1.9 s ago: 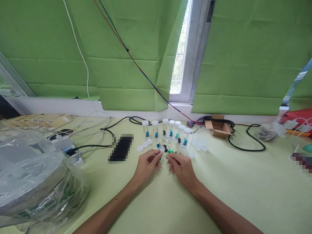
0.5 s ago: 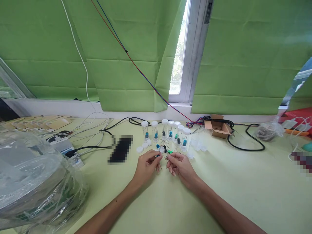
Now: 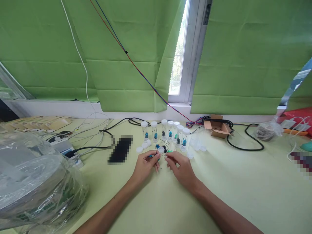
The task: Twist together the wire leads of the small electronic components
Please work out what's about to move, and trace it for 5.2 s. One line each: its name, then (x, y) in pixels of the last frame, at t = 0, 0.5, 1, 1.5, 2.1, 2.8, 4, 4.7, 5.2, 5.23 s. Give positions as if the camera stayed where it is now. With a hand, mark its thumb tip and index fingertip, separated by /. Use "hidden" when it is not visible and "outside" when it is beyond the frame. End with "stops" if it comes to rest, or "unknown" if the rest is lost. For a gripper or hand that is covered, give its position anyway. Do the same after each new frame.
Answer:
right hand: (167, 159)/(164, 158) (169, 155)/(166, 160) (169, 154)/(169, 156) (169, 154)/(170, 155) (167, 157)/(166, 155) (170, 157)/(165, 160) (167, 155)/(168, 157) (166, 159)/(165, 162) (167, 159)/(166, 164) (167, 159)/(166, 164)

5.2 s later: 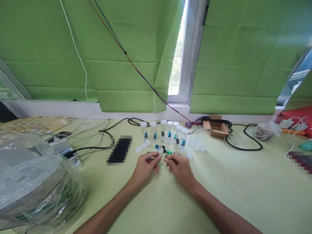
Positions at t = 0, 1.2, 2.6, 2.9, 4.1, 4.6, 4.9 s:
left hand: (162, 156)/(162, 159) (157, 151)/(156, 151) (159, 154)/(160, 156) (161, 156)/(161, 159) (162, 161)/(161, 160) stops
right hand: (166, 159)/(166, 164) (170, 156)/(168, 159) (170, 162)/(169, 166) (170, 161)/(169, 165) (169, 161)/(162, 157) (169, 161)/(163, 161) (169, 159)/(164, 157)

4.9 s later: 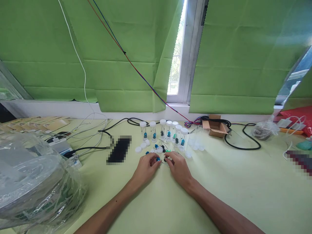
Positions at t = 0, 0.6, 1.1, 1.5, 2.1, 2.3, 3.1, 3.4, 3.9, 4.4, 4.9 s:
dark electronic component with wire leads: (165, 159) (165, 162) (170, 162) (170, 161) (168, 161) (168, 161) (170, 164) (172, 163) (172, 162) (172, 161) (165, 156)
left hand: (161, 160)/(160, 161) (162, 154)/(160, 155) (161, 155)/(162, 156) (161, 155)/(162, 156) (163, 158)/(161, 158) (163, 157)/(161, 158) (162, 157)/(161, 157) (162, 156)/(162, 155) stops
right hand: (168, 159)/(163, 157) (167, 158)/(164, 155) (164, 160)/(162, 154) (163, 161)/(161, 156) (163, 163)/(160, 158) (163, 163)/(161, 158) (164, 163)/(162, 156) (165, 163)/(162, 156) (165, 161)/(164, 154) stops

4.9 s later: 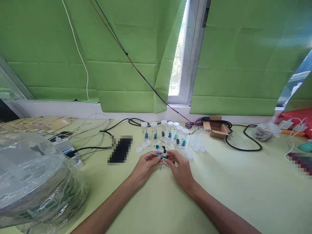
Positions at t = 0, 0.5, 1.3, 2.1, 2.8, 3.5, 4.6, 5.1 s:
right hand: (167, 159)/(166, 154) (168, 156)/(166, 159) (168, 155)/(168, 162) (165, 159)/(165, 159) (167, 156)/(167, 167) (165, 159)/(166, 163) (165, 159)/(165, 160) (166, 157)/(167, 169)

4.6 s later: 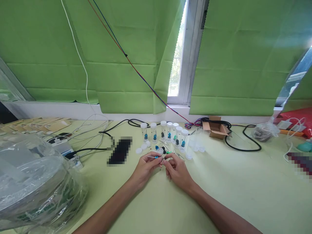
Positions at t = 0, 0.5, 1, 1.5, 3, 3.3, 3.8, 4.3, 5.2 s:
right hand: (165, 160)/(164, 161) (166, 157)/(167, 169) (166, 158)/(164, 164) (165, 160)/(165, 165) (166, 158)/(168, 169) (167, 156)/(166, 170) (164, 160)/(165, 161) (165, 158)/(167, 168) (164, 160)/(165, 164)

